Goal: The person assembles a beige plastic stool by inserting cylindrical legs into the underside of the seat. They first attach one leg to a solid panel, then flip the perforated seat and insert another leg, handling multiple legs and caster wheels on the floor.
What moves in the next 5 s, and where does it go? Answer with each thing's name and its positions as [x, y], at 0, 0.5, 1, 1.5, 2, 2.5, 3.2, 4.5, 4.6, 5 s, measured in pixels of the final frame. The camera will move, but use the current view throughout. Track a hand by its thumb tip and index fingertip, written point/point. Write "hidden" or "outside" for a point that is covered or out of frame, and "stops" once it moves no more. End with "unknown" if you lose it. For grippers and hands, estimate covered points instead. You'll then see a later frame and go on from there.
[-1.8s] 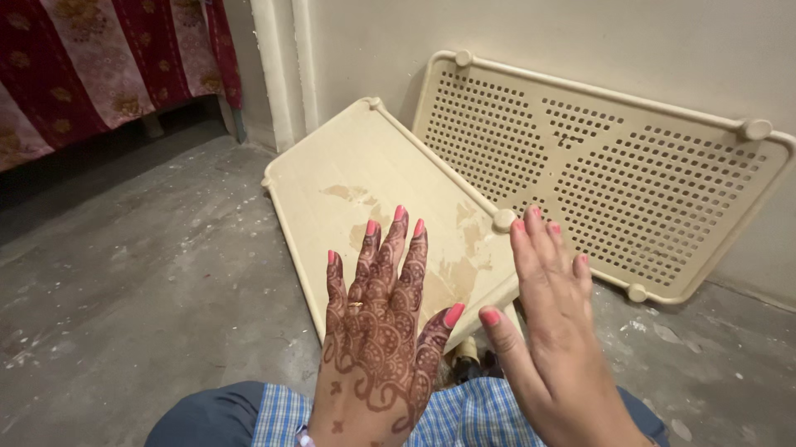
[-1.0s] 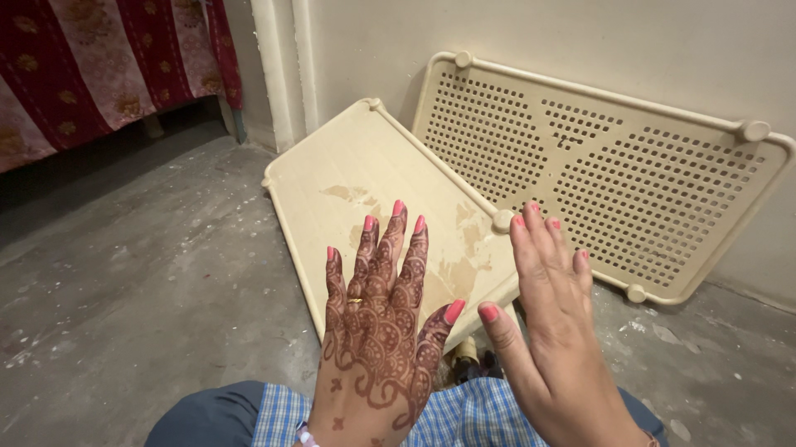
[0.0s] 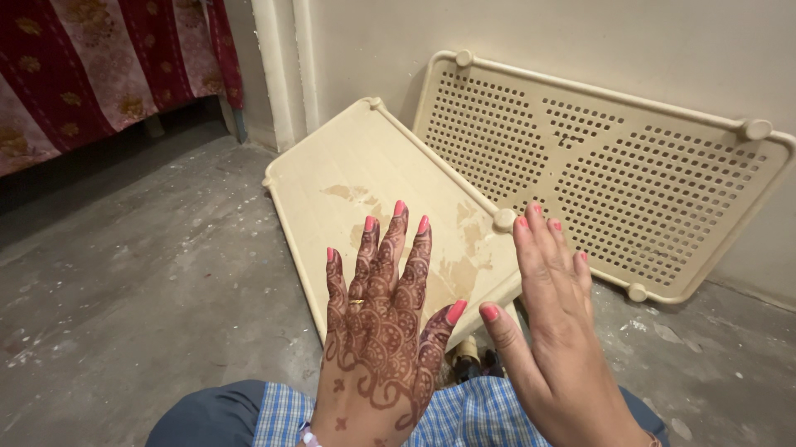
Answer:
solid beige plastic panel: [384, 216] [384, 216] [384, 216] [384, 216] [384, 216] [366, 226] [365, 223] [269, 202] [263, 201] [264, 185]
beige cylindrical plastic leg: hidden hidden hidden [531, 309] [531, 309] [536, 294] [544, 275] [487, 197] [477, 191] [480, 190]
left hand: [457, 312]/[419, 228] [459, 313]/[419, 229] [462, 318]/[424, 234] [495, 340]/[475, 262] [488, 366]/[475, 296] [473, 370]/[458, 303] [469, 372]/[457, 304] [442, 286]/[383, 208] [440, 285]/[368, 202] [404, 278]/[318, 204]
right hand: [489, 307]/[524, 219] [488, 309]/[523, 222] [495, 306]/[527, 227] [506, 308]/[536, 250] [503, 310]/[531, 271] [499, 303]/[518, 273] [488, 306]/[510, 274] [388, 323]/[423, 259] [382, 333]/[402, 279] [379, 361]/[383, 305]

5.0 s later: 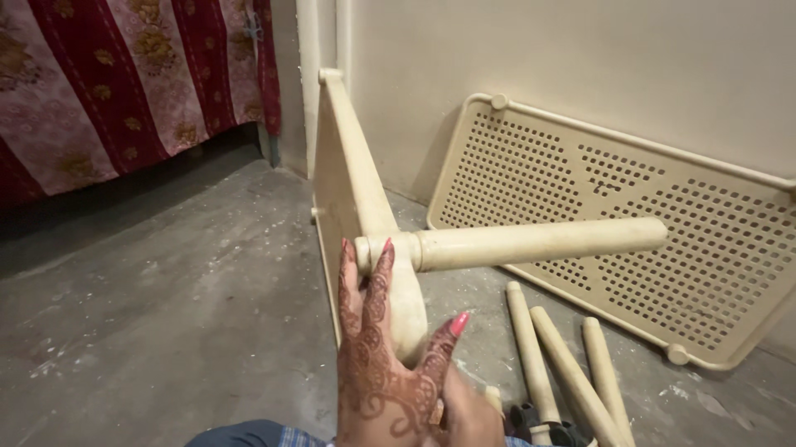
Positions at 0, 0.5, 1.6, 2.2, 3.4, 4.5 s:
solid beige plastic panel: [352, 226] [389, 231] [382, 268] [385, 278] [392, 277] [391, 274]
beige cylindrical plastic leg: [537, 242] [559, 251] [573, 244] [568, 256] stops
left hand: [460, 322]/[385, 243] [434, 310]/[396, 240] [400, 205]/[379, 178] [408, 195]/[391, 202] [402, 192]/[387, 182] [392, 214]/[389, 200]
right hand: [418, 401]/[426, 344] [413, 409]/[414, 345] [423, 304]/[416, 252] [412, 271]/[419, 238] [429, 255]/[417, 224] [421, 258]/[430, 241]

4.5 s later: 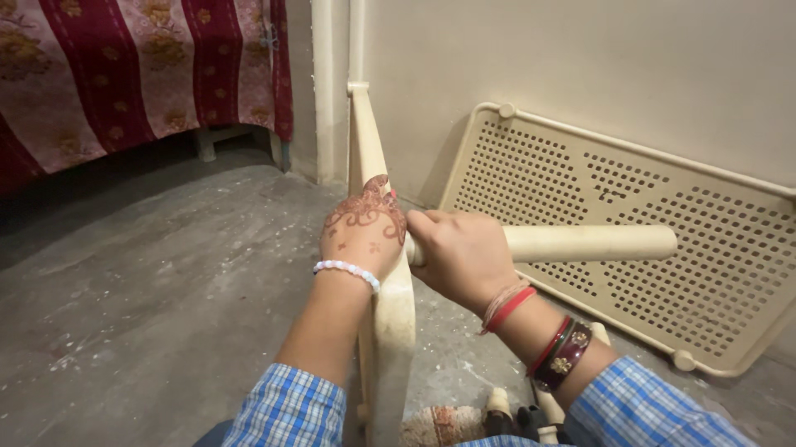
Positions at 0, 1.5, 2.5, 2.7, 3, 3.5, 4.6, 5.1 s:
right hand: [413, 250]/[421, 235] [411, 266]/[416, 233] [405, 251]/[414, 228] [399, 271]/[412, 245] [402, 273]/[406, 241] [417, 240]/[415, 227] [409, 253]/[417, 236] [403, 272]/[414, 242]

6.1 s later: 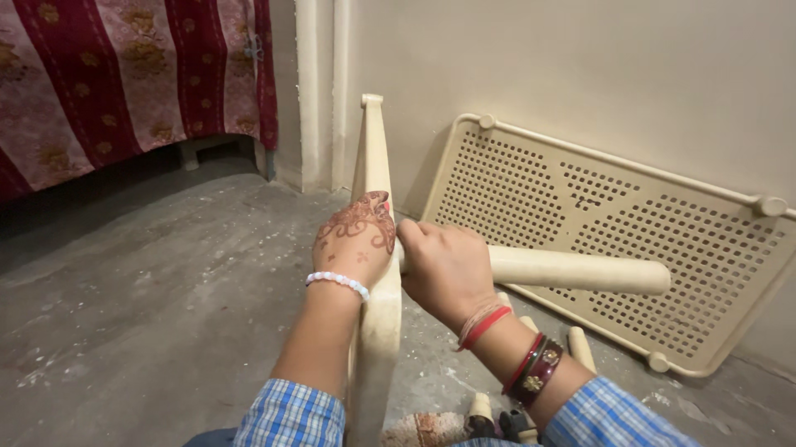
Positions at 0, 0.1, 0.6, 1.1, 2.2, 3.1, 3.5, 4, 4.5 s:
right hand: [413, 256]/[413, 246] [415, 251]/[415, 245] [398, 292]/[399, 262] [398, 260]/[410, 246] [411, 260]/[410, 245] [401, 269]/[406, 251] [409, 261]/[414, 250] [402, 278]/[409, 249] [401, 268]/[412, 251]

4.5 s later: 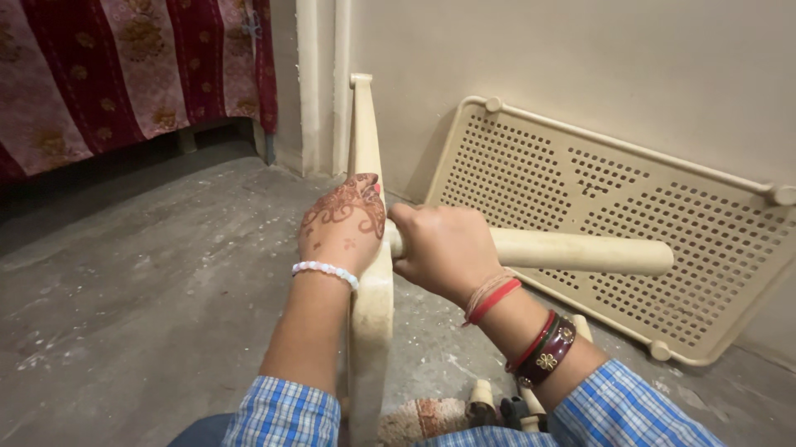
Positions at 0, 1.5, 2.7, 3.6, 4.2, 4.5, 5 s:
right hand: [396, 249]/[407, 232] [404, 231]/[402, 224] [407, 234]/[403, 225] [398, 244]/[403, 229] [399, 248]/[405, 225] [388, 258]/[404, 236] [403, 234]/[407, 224]

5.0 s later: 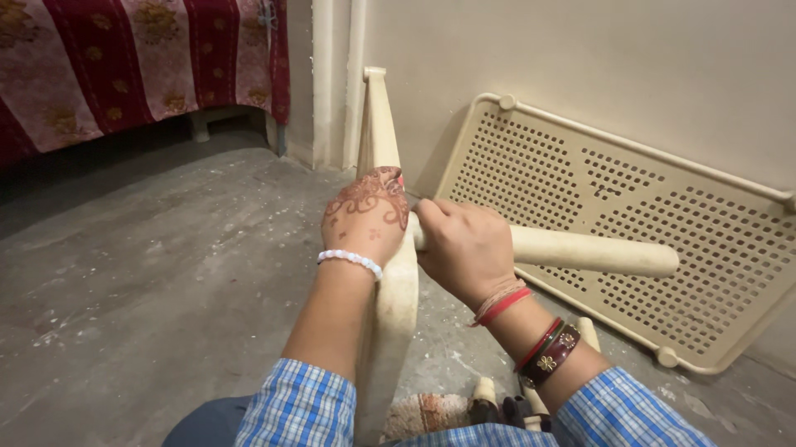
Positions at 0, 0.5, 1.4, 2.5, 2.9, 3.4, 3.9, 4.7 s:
solid beige plastic panel: [391, 252] [390, 257] [385, 255] [387, 255] [390, 260] [383, 255] [382, 257] [370, 255]
beige cylindrical plastic leg: [545, 247] [558, 251] [546, 247] [541, 249] [566, 260] [544, 254] [549, 256] [508, 273]
left hand: [394, 182]/[393, 176] [395, 190]/[396, 176] [389, 187]/[389, 176] [391, 186]/[391, 177] [397, 189]/[398, 178] [388, 182]/[390, 174] [390, 187]/[391, 177] [373, 184]/[377, 174]
right hand: [422, 232]/[427, 222] [415, 267]/[418, 242] [414, 239]/[419, 218] [408, 244]/[419, 219] [417, 277]/[424, 254] [414, 247]/[421, 226] [409, 264]/[426, 236] [405, 249]/[421, 238]

